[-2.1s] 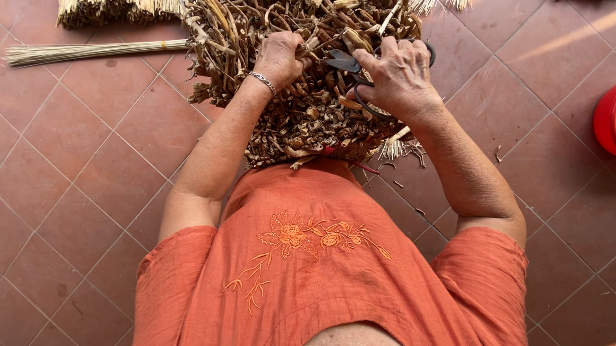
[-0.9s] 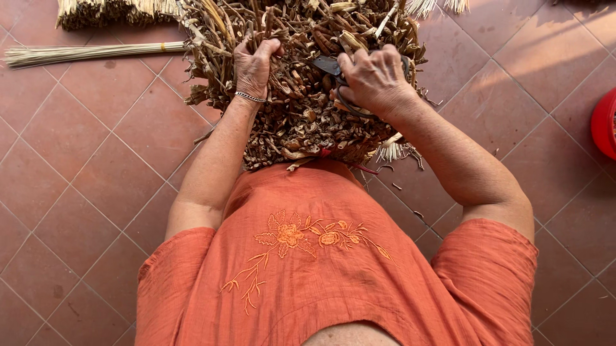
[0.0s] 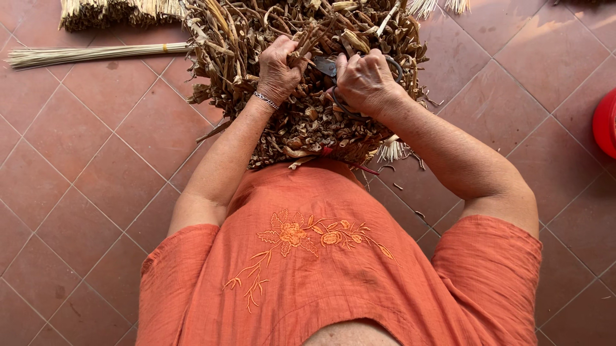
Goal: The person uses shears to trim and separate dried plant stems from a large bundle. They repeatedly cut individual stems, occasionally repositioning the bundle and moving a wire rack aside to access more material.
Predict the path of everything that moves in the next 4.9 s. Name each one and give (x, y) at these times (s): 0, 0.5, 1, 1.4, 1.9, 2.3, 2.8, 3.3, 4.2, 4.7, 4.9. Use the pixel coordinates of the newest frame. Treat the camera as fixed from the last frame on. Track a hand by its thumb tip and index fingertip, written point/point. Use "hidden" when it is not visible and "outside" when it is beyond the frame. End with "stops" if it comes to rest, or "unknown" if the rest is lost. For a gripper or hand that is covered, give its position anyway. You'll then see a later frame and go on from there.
black metal shears: (341, 71) (369, 61) (357, 51) (363, 64) (360, 55) (357, 47) (358, 55) (357, 68) (399, 53) (392, 55) (385, 52)
handful of dried brown stems: (302, 50) (307, 24) (321, 29) (287, 15) (322, 29) (319, 29) (315, 34) (315, 37) (309, 24) (337, 15) (333, 7)
left hand: (310, 51)/(306, 47) (310, 23)/(308, 35) (317, 27)/(321, 25) (303, 23)/(300, 21) (314, 36)/(324, 9) (309, 31)/(319, 16) (322, 44)/(318, 27) (326, 45)/(319, 33) (327, 31)/(320, 27) (334, 26)/(336, 17) (335, 25)/(333, 19)
right hand: (338, 77)/(354, 66) (360, 86)/(379, 50) (372, 48)/(374, 41) (349, 86)/(373, 53) (368, 71)/(379, 45) (377, 43)/(368, 20) (373, 59)/(373, 42) (366, 67)/(366, 45) (382, 75)/(405, 31) (381, 78)/(400, 36) (369, 77)/(390, 37)

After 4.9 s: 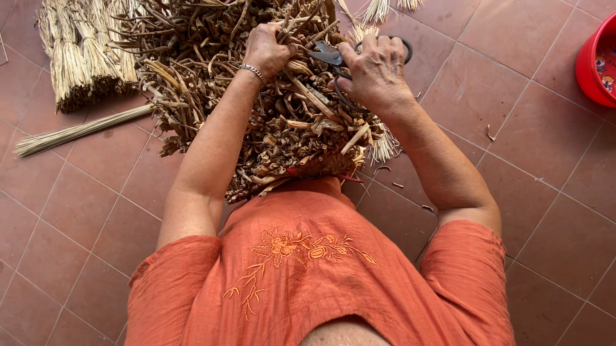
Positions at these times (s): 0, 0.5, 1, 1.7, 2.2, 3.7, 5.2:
black metal shears: (343, 62) (328, 65) (343, 62) (330, 64) (340, 64) (394, 73) (327, 56)
handful of dried brown stems: (288, 34) (290, 39) (248, 25) (289, 44) (243, 34) (239, 51) (263, 39)
left hand: (294, 49)/(291, 44) (293, 50)/(288, 42) (265, 31)/(260, 28) (284, 56)/(289, 43) (264, 39)/(256, 35) (258, 53)/(251, 61) (262, 45)/(261, 44)
right hand: (334, 87)/(344, 47) (318, 89)/(337, 59) (332, 87)/(346, 55) (334, 79)/(336, 53) (329, 89)/(343, 60) (372, 81)/(387, 56) (317, 84)/(330, 48)

